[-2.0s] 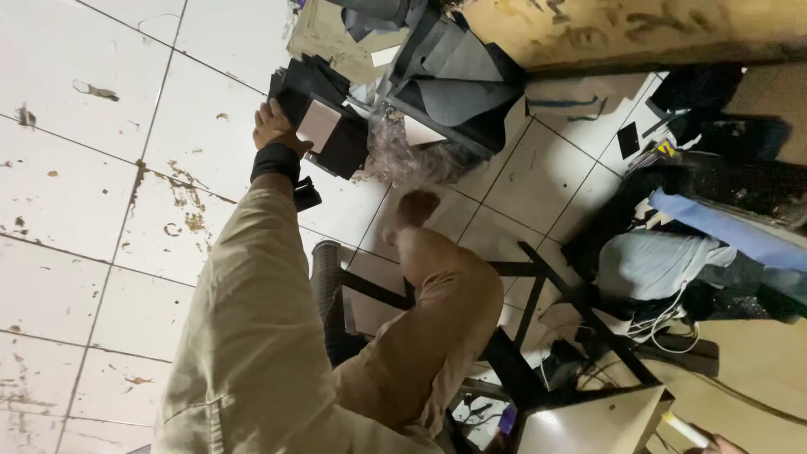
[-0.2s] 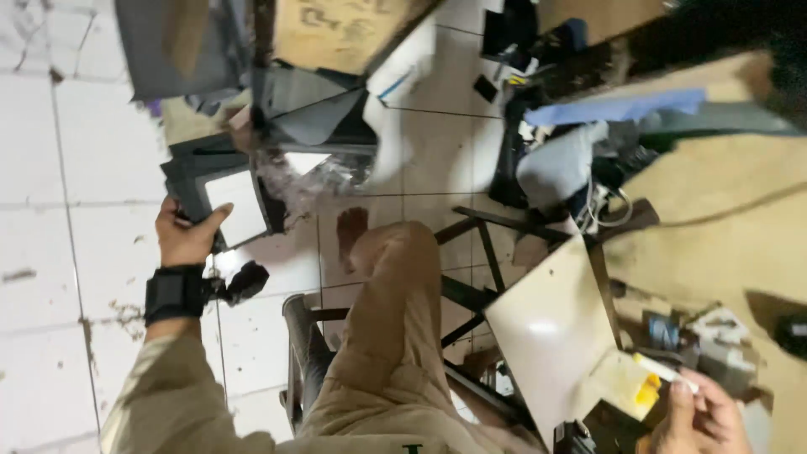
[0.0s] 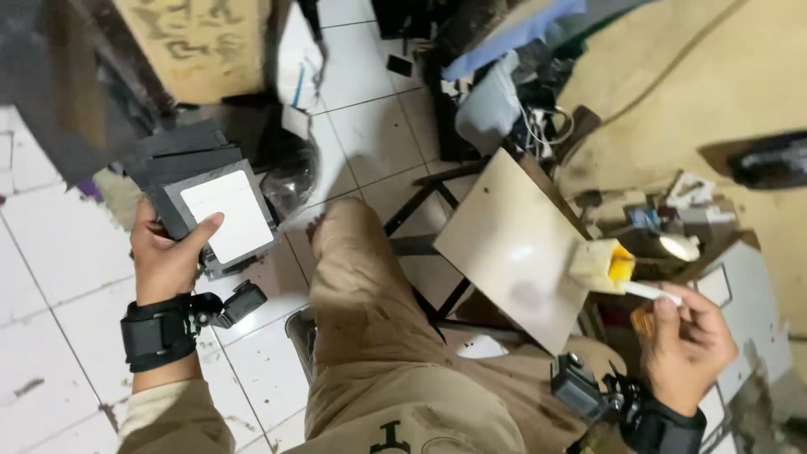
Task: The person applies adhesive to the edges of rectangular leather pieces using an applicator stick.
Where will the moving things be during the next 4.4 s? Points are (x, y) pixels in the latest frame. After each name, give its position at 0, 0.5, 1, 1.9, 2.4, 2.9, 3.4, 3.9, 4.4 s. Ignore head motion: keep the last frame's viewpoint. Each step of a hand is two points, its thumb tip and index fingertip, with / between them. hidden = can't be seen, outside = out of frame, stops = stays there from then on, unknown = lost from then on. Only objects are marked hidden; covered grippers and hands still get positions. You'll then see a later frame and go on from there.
stack of black leather pieces: (202, 192) (566, 143) (568, 160) (561, 158) (534, 153) stops
black leather piece with white card: (227, 217) (475, 144) (495, 162) (487, 149) (487, 146) (523, 187) (481, 236) (477, 239) (474, 240)
white applicator stick: (649, 293) (675, 375) (665, 389) (648, 298) (619, 245) (609, 246) (625, 252) (579, 263) (526, 239)
left hand: (219, 220)/(189, 198) (472, 133)/(463, 84) (501, 152)/(496, 120) (491, 145)/(482, 99) (485, 168)/(480, 106) (517, 170)/(524, 147) (494, 223)/(501, 214) (486, 237)/(494, 218) (482, 239)/(489, 217)
right hand: (666, 297)/(671, 293) (688, 385)/(690, 379) (682, 404)/(684, 398) (657, 307)/(664, 299) (624, 244)/(627, 240) (615, 244)/(619, 240) (638, 248)/(637, 246) (587, 264)/(592, 256) (529, 241)/(530, 235)

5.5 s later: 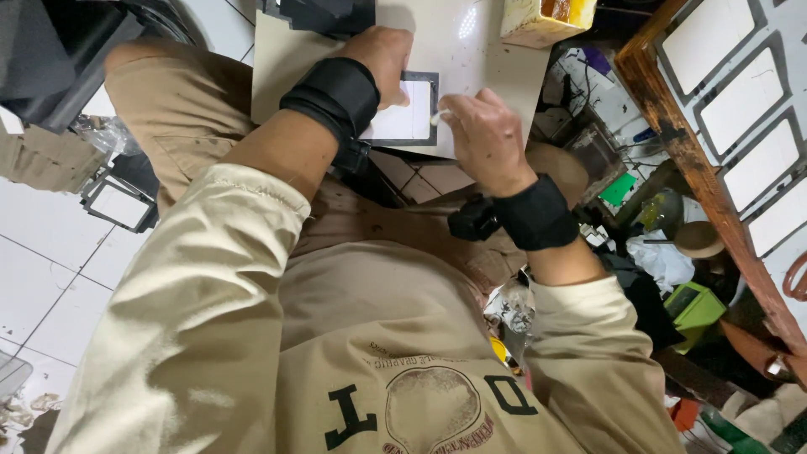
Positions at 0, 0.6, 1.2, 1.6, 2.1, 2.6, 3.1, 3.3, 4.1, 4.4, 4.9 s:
black leather piece with white card: (398, 110) (398, 112) (395, 109) (395, 111) (398, 113) (402, 112) (401, 111) (399, 113) (398, 109) (400, 105) (416, 86)
white applicator stick: (439, 116) (434, 131) (439, 80) (439, 91) (438, 135) (440, 98) (441, 141) (438, 131) (440, 79) (517, 54) outside
left hand: (404, 101)/(397, 67) (403, 103)/(396, 68) (400, 103)/(393, 71) (400, 105)/(395, 71) (401, 108)/(396, 72) (404, 106)/(397, 71) (404, 104)/(398, 69) (402, 105)/(397, 69) (402, 105)/(396, 69) (403, 95)/(400, 64) (402, 71)/(407, 43)
right hand: (448, 114)/(442, 109) (442, 136)/(436, 125) (444, 78)/(439, 67) (442, 88)/(437, 78) (441, 136)/(436, 128) (448, 104)/(444, 93) (450, 138)/(442, 132) (446, 138)/(440, 132) (448, 85)/(441, 73) (514, 60)/(517, 47) outside

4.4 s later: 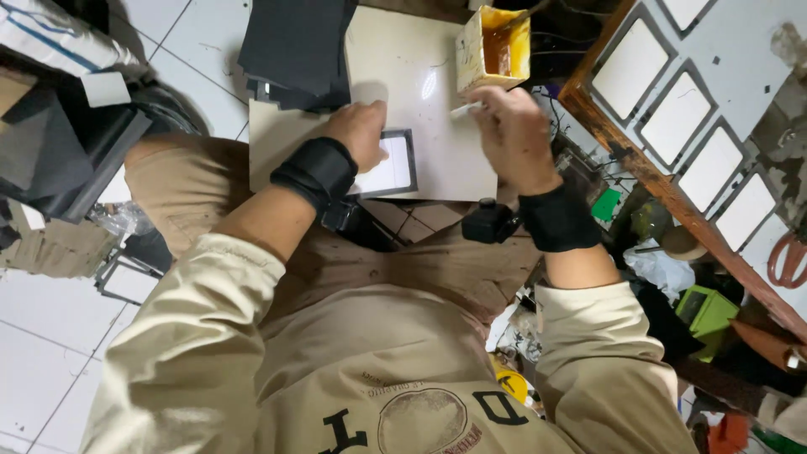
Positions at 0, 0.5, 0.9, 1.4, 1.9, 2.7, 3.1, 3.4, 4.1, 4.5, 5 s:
black leather piece with white card: (381, 163) (392, 145) (381, 150) (385, 146) stops
white applicator stick: (468, 110) (503, 49) (508, 57) (442, 122) (422, 106) (419, 173) (421, 109) (420, 158) (415, 183) (416, 174) (417, 165)
left hand: (382, 153)/(376, 128) (378, 135)/(379, 111) (376, 141)/(350, 98) (386, 142)/(353, 98) (391, 140)/(356, 100) (391, 141)/(358, 96) (391, 141)/(357, 100) (392, 141)/(357, 95) stops
right hand: (467, 114)/(466, 104) (510, 43)/(509, 35) (516, 44)/(514, 38) (450, 113)/(446, 107) (427, 99)/(426, 91) (423, 173)/(420, 165) (429, 105)/(425, 98) (423, 156)/(421, 146) (425, 182)/(417, 177) (427, 178)/(418, 172) (424, 167)/(419, 161)

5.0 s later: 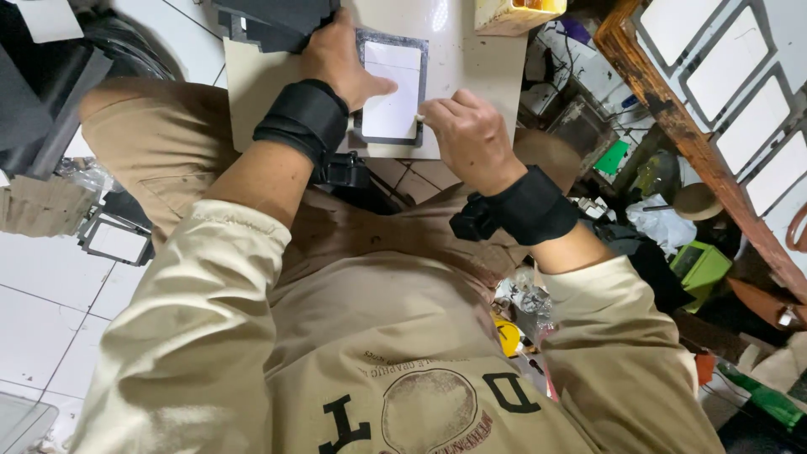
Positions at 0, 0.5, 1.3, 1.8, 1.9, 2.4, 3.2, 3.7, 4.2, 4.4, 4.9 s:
black leather piece with white card: (390, 90) (387, 90) (387, 87) (391, 91) (389, 90) (386, 88) (405, 69) (415, 66) (396, 62) (387, 63) (352, 6)
white applicator stick: (422, 117) (426, 44) (429, 35) (419, 135) (419, 129) (421, 130) (492, 23) outside outside outside outside
left hand: (391, 85)/(353, 25) (392, 85)/(352, 31) (390, 85)/(351, 33) (392, 88)/(353, 32) (392, 86)/(354, 32) (388, 84)/(351, 24) (408, 64)/(374, 14) (411, 60)/(384, 19) (392, 61)/(373, 24) (388, 58)/(379, 21) outside
right hand: (430, 119)/(425, 113) (430, 47)/(425, 34) (428, 40)/(426, 31) (422, 131)/(416, 123) (427, 131)/(419, 123) (431, 132)/(423, 125) (501, 28)/(502, 13) outside outside outside outside

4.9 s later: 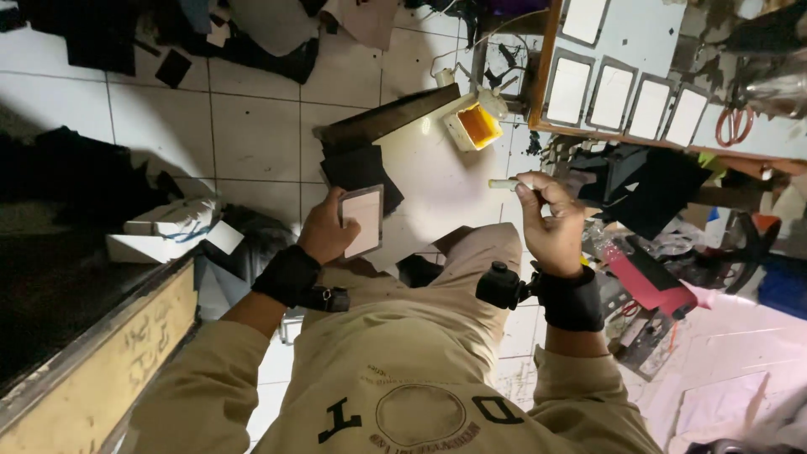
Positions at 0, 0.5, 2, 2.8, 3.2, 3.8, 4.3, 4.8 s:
black leather piece with white card: (362, 222) (351, 215) (342, 217) (342, 209) (341, 212) (377, 232) (387, 253) (383, 250)
white applicator stick: (508, 184) (529, 203) (535, 203) (532, 190) (523, 178) (535, 216) (594, 241) (585, 234)
left hand: (355, 223)/(344, 192) (345, 212)/(332, 177) (334, 215)/(325, 191) (333, 209)/(321, 183) (332, 211)/(319, 187) (371, 232)/(363, 207) (382, 251)/(376, 231) (375, 250)/(370, 229)
right hand: (519, 189)/(520, 181) (538, 207)/(542, 200) (547, 206)/(549, 203) (543, 195)/(552, 206) (538, 183)/(543, 174) (548, 224)/(552, 216) (605, 243)/(607, 238) (595, 237)/(600, 231)

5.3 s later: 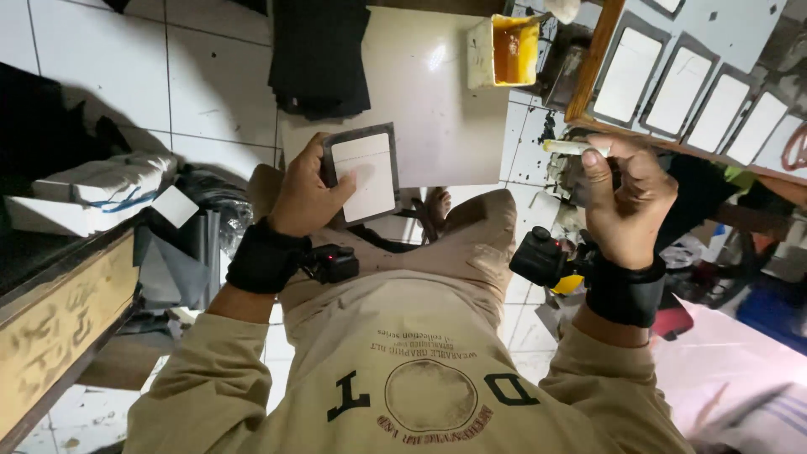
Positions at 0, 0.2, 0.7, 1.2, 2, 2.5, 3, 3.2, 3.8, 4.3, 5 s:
black leather piece with white card: (363, 175) (358, 176) (345, 165) (325, 173) (340, 173) (399, 145) (423, 190) (422, 220) (428, 200) (408, 197) (407, 192)
white applicator stick: (574, 149) (573, 147) (569, 138) (538, 123) (557, 109) (633, 125) (621, 217) (622, 250) (603, 209) (545, 162) (501, 164)
left hand: (355, 175)/(351, 145) (347, 172)/(342, 141) (334, 160)/(327, 128) (313, 168)/(300, 133) (328, 170)/(314, 138) (385, 146)/(377, 118) (413, 190)/(412, 167) (413, 215)/(415, 197) (422, 199)/(418, 174) (402, 192)/(396, 167) (400, 187)/(395, 165)
right hand: (590, 156)/(596, 150) (596, 154)/(600, 150) (589, 144)/(597, 137) (559, 127)/(565, 111) (584, 110)/(584, 93) (643, 133)/(650, 115) (629, 221)/(639, 214) (633, 251)/(641, 251) (615, 215)/(616, 207) (558, 156)/(557, 150) (511, 158)/(505, 161)

